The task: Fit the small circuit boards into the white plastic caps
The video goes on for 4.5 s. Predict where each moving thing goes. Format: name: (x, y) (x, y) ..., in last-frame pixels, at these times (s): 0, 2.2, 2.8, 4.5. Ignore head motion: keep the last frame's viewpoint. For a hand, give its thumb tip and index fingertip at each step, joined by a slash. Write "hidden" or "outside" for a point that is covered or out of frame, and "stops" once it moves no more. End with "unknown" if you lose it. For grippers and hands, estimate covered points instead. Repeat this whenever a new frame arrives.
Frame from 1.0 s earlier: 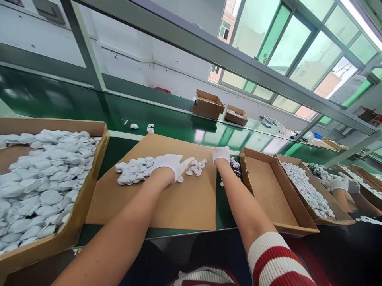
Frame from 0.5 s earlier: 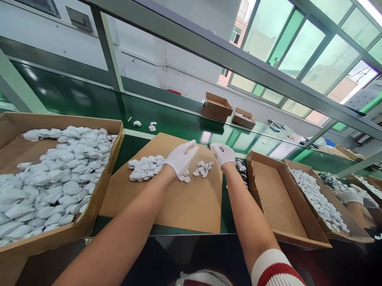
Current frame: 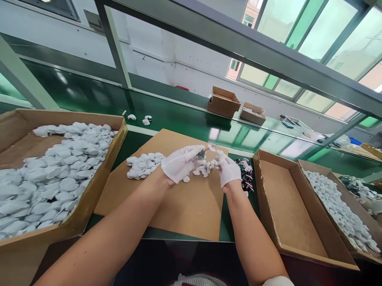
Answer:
white plastic cap: (199, 155) (209, 158) (211, 159) (205, 158)
small wired circuit board: (202, 153) (210, 158) (212, 159) hidden
left hand: (202, 146)/(206, 147) (214, 160)/(214, 163) (213, 158)/(215, 163) unknown

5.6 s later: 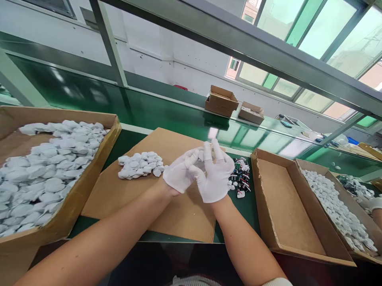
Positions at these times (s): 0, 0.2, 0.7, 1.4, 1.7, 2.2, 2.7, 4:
white plastic cap: (201, 155) (200, 155) (202, 155) (200, 158) (200, 157) (200, 160) (204, 162) (204, 162)
left hand: (200, 151)/(205, 154) (201, 150)/(202, 155) (200, 152)/(202, 151) (200, 147)/(208, 163) (202, 151)/(202, 160) (206, 157)/(201, 163) (202, 159)/(204, 167) (207, 159)/(207, 165)
right hand: (190, 164)/(203, 142) (188, 163)/(202, 140) (203, 160)/(202, 151) (202, 158)/(201, 151) (192, 161)/(199, 146) (193, 161)/(197, 154) (192, 165)/(201, 145) (206, 156)/(203, 145)

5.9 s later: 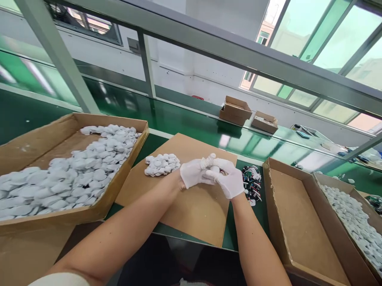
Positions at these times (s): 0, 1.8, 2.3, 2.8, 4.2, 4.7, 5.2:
white plastic cap: (214, 168) (213, 149) (223, 141) (212, 142) stops
white plastic cap: hidden hidden hidden hidden hidden (199, 177) (206, 162)
left hand: (217, 156)/(216, 170) (209, 156)/(206, 157) (192, 179)/(199, 173) unknown
right hand: (207, 171)/(209, 160) (215, 154)/(219, 148) (223, 146)/(228, 146) (222, 168)/(216, 162) (231, 164)/(233, 163) (239, 182)/(241, 183) (229, 164)/(227, 161)

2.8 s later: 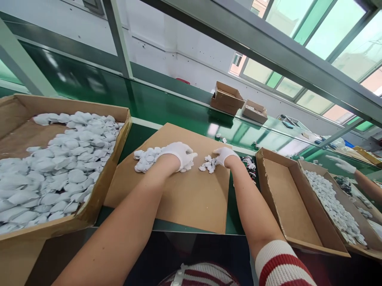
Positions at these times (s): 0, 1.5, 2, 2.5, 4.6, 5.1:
white plastic cap: hidden hidden (197, 171) (205, 155) (209, 153) (209, 151)
small wired circuit board: hidden hidden hidden (227, 155) (211, 152) (210, 150)
right hand: (219, 159)/(212, 154) (229, 156)/(230, 154) (235, 173)/(238, 173) (228, 156)/(225, 153) (230, 152)/(221, 150) (229, 151)/(222, 149)

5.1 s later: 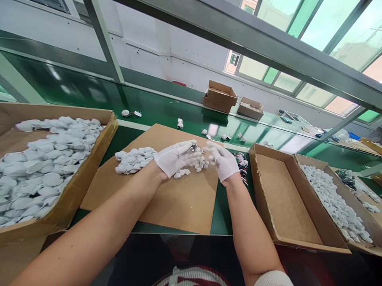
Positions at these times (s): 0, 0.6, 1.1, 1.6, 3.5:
white plastic cap: (193, 148) (200, 151) (197, 150) stops
small wired circuit board: (194, 147) (202, 150) (198, 149) (197, 149) hidden
left hand: (193, 143)/(194, 143) (201, 148)/(206, 150) (198, 145)/(200, 148) (197, 144)/(199, 151) (195, 143)/(197, 150)
right hand: (210, 146)/(206, 145) (206, 146)/(205, 140) (200, 152)/(196, 144) (199, 154)/(195, 144) (195, 156)/(193, 146)

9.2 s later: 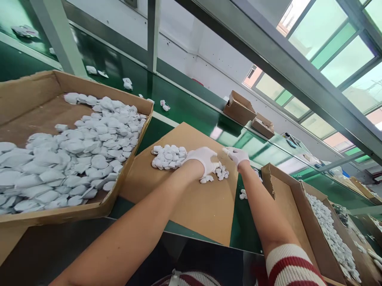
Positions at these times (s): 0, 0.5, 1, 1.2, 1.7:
white plastic cap: (230, 152) (229, 144) (231, 147) stops
left hand: (220, 168)/(215, 163) (205, 178)/(204, 171) (211, 180)/(208, 178) (206, 184)/(207, 179) (210, 177)/(216, 160)
right hand: (222, 149)/(224, 152) (223, 140)/(227, 143) (215, 179)/(212, 174) (216, 172)/(215, 174) (215, 173)/(214, 172)

